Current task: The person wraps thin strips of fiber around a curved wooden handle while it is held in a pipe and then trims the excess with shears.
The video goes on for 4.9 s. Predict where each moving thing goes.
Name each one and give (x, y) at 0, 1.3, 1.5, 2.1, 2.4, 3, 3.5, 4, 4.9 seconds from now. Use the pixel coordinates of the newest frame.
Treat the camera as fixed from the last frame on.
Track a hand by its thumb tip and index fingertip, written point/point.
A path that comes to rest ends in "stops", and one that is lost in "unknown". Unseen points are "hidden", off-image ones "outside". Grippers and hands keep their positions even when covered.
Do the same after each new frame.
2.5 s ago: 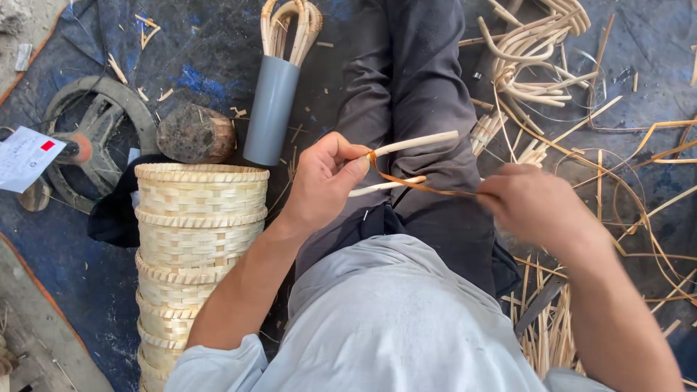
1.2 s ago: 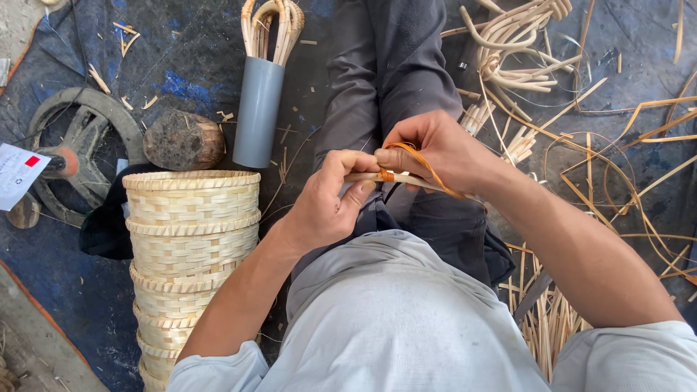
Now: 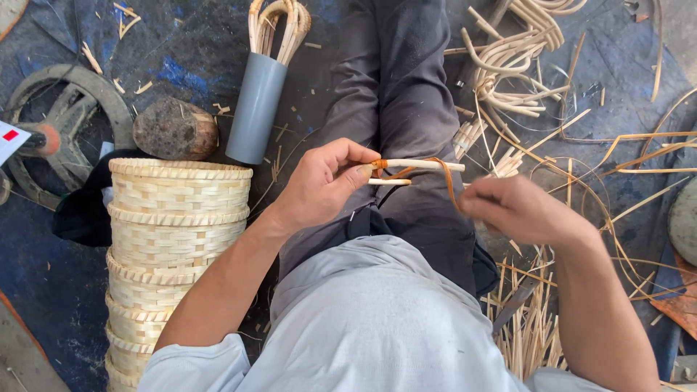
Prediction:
U-shaped wooden handle: (383, 164) (387, 197) (400, 187) (406, 194) (406, 191) (406, 189) (392, 171) (392, 165) (407, 194)
thin orange fiber strip: (438, 164) (416, 190) (425, 166) (425, 166) (424, 163) (426, 158) (440, 166) (387, 179) (421, 186)
left hand: (370, 171)/(379, 161) (386, 200)/(393, 191) (392, 194)/(393, 187) (397, 197)/(394, 189) (397, 193)/(399, 182) (396, 190)/(402, 180) (378, 175)/(384, 166) (377, 169)/(384, 166) (391, 195)/(392, 184)
right hand: (470, 200)/(466, 203) (396, 188)/(395, 173) (397, 170)/(403, 162) (391, 166)/(398, 182) (392, 164)/(401, 184) (390, 165)/(402, 184) (499, 165)/(487, 159) (395, 207)/(387, 186) (399, 174)/(400, 185)

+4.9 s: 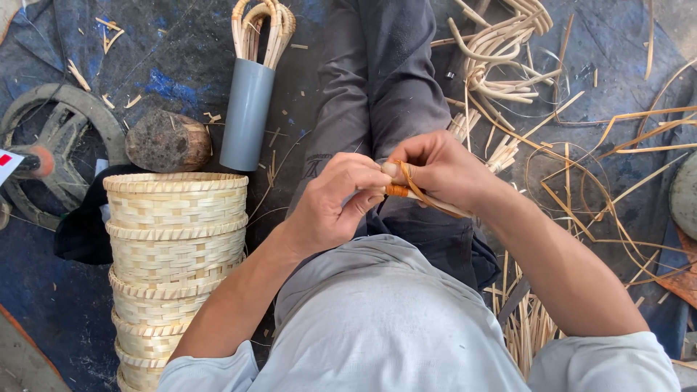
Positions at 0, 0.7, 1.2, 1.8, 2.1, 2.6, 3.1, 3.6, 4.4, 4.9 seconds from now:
U-shaped wooden handle: (396, 191) (402, 193) (380, 179) (368, 147) (371, 149) (374, 154) (374, 150) (374, 156) (380, 165) (396, 186)
thin orange fiber strip: (409, 182) (412, 183) (417, 164) (389, 169) (389, 171) (379, 197) (391, 179) (375, 199) (367, 197) (426, 164)
left hand: (380, 193)/(379, 182) (387, 196)/(393, 184) (362, 179)/(366, 169) (352, 157)/(355, 149) (356, 161)/(360, 151) (359, 162)/(364, 154) (358, 158)/(364, 152) (358, 162)/(365, 154) (365, 171)/(370, 163) (382, 193)/(378, 179)
right hand: (388, 170)/(389, 181) (389, 175)/(389, 184) (468, 176)/(463, 165) (400, 202)/(404, 172) (412, 185)/(414, 173) (395, 232)/(389, 234) (412, 197)/(417, 194) (386, 241)/(384, 214) (371, 234)/(359, 219) (382, 145)/(384, 149)

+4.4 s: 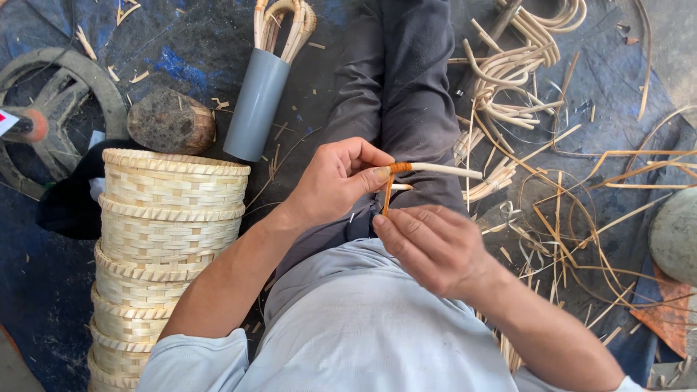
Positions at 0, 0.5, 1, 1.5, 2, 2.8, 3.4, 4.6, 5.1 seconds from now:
U-shaped wooden handle: (401, 168) (414, 189) (410, 176) (401, 152) (404, 171) (424, 181) (416, 160) (420, 168) (415, 156)
thin orange fiber strip: (388, 196) (446, 171) (478, 171) (400, 230) (422, 260) (492, 154) (404, 177) (490, 155) (403, 172)
left hand: (386, 172)/(391, 164) (401, 194)/(398, 181) (392, 178)/(399, 169) (381, 158)/(388, 152) (393, 178)/(400, 169) (404, 183)/(412, 172) (396, 164)/(403, 154) (399, 173)/(406, 161) (393, 159)/(404, 152)
right hand: (390, 231)/(382, 215) (406, 148)/(406, 152) (455, 159)/(441, 156) (431, 273)/(421, 265) (397, 211)/(392, 194) (428, 163)/(427, 167) (411, 202)/(401, 187) (445, 162)/(443, 156) (422, 201)/(410, 186)

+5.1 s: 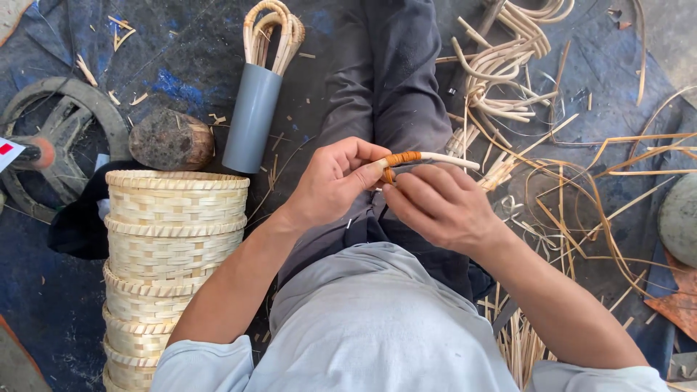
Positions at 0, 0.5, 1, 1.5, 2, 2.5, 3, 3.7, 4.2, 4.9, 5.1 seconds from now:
U-shaped wooden handle: (399, 159) (399, 192) (416, 191) (378, 149) (399, 156) (407, 196) (413, 190) (401, 166) (404, 189) (402, 165) (391, 152)
thin orange fiber strip: (388, 175) (413, 218) (451, 143) (406, 193) (389, 172) (448, 213) (472, 148) (391, 181) (469, 189) (469, 147) (423, 178)
left hand: (377, 164)/(388, 156) (394, 197)/(398, 183) (398, 191)/(404, 178) (360, 160)/(365, 153) (380, 165)/(387, 155) (397, 201)/(398, 185) (392, 193)/(398, 178) (384, 174)/(391, 164) (392, 194)/(394, 181) (382, 176)/(386, 164) (373, 166)/(378, 155)
right hand: (409, 202)/(394, 188) (397, 182)/(403, 170) (393, 163)/(405, 179) (472, 202)/(466, 199) (400, 205)/(386, 185) (401, 185)/(405, 172) (403, 168)/(407, 180) (397, 206)/(385, 191) (393, 175)/(401, 163) (476, 161)/(476, 160) (522, 146)/(528, 144)

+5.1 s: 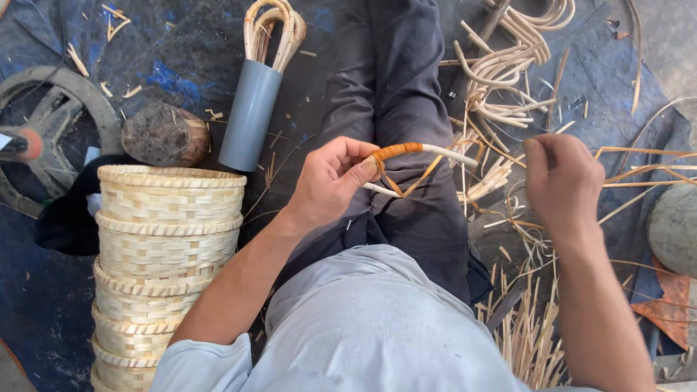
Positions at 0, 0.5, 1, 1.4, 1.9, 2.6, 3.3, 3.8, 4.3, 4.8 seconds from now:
U-shaped wooden handle: (392, 150) (387, 147) (404, 171) (417, 196) (422, 198) (408, 178) (421, 176) (412, 224) (396, 193) (395, 204)
thin orange fiber strip: (423, 177) (393, 216) (421, 260) (480, 165) (494, 159) (455, 159) (412, 209) (420, 233) (396, 205) (391, 207)
left hand: (374, 163)/(379, 153) (371, 162)/(376, 151) (390, 179)/(395, 169) (404, 204)/(400, 192) (404, 203)/(405, 194) (384, 185)/(387, 174) (409, 213)/(421, 193) (404, 237)/(416, 219) (384, 205)/(387, 188) (377, 203)/(389, 199)
right hand: (520, 148)/(526, 147) (411, 240)/(398, 235) (404, 210)/(389, 193) (405, 173)/(408, 162) (412, 167)/(413, 171) (465, 162)/(453, 169) (418, 221)/(421, 217) (416, 250)/(420, 239) (406, 223)/(403, 220) (406, 206)/(402, 200)

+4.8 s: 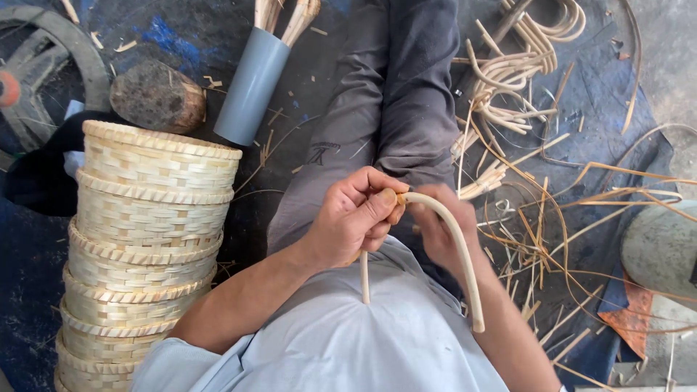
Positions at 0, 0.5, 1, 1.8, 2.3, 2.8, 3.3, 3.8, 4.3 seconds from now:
U-shaped wooden handle: (407, 198) (410, 176) (406, 162) (392, 177) (398, 173) (395, 166) (397, 193) (401, 171) (390, 177)
thin orange fiber strip: (401, 200) (408, 185) (402, 175) (421, 197) (407, 185) (393, 181) (401, 179) (401, 181) (384, 177)
left hand: (389, 195)/(401, 192) (403, 187)/(405, 170) (387, 169)/(391, 160) (384, 186)/(398, 167) (387, 185)/(397, 166) (380, 173)/(389, 159) (386, 193)/(389, 192) (386, 174)/(392, 159) (372, 176)/(384, 171)
right hand: (414, 201)/(411, 195) (427, 196)/(421, 176) (411, 192)/(401, 189) (436, 256)/(435, 208) (417, 198)/(404, 205) (401, 206)/(390, 207) (415, 172)/(411, 158) (408, 197)/(397, 191) (392, 181)/(394, 172)

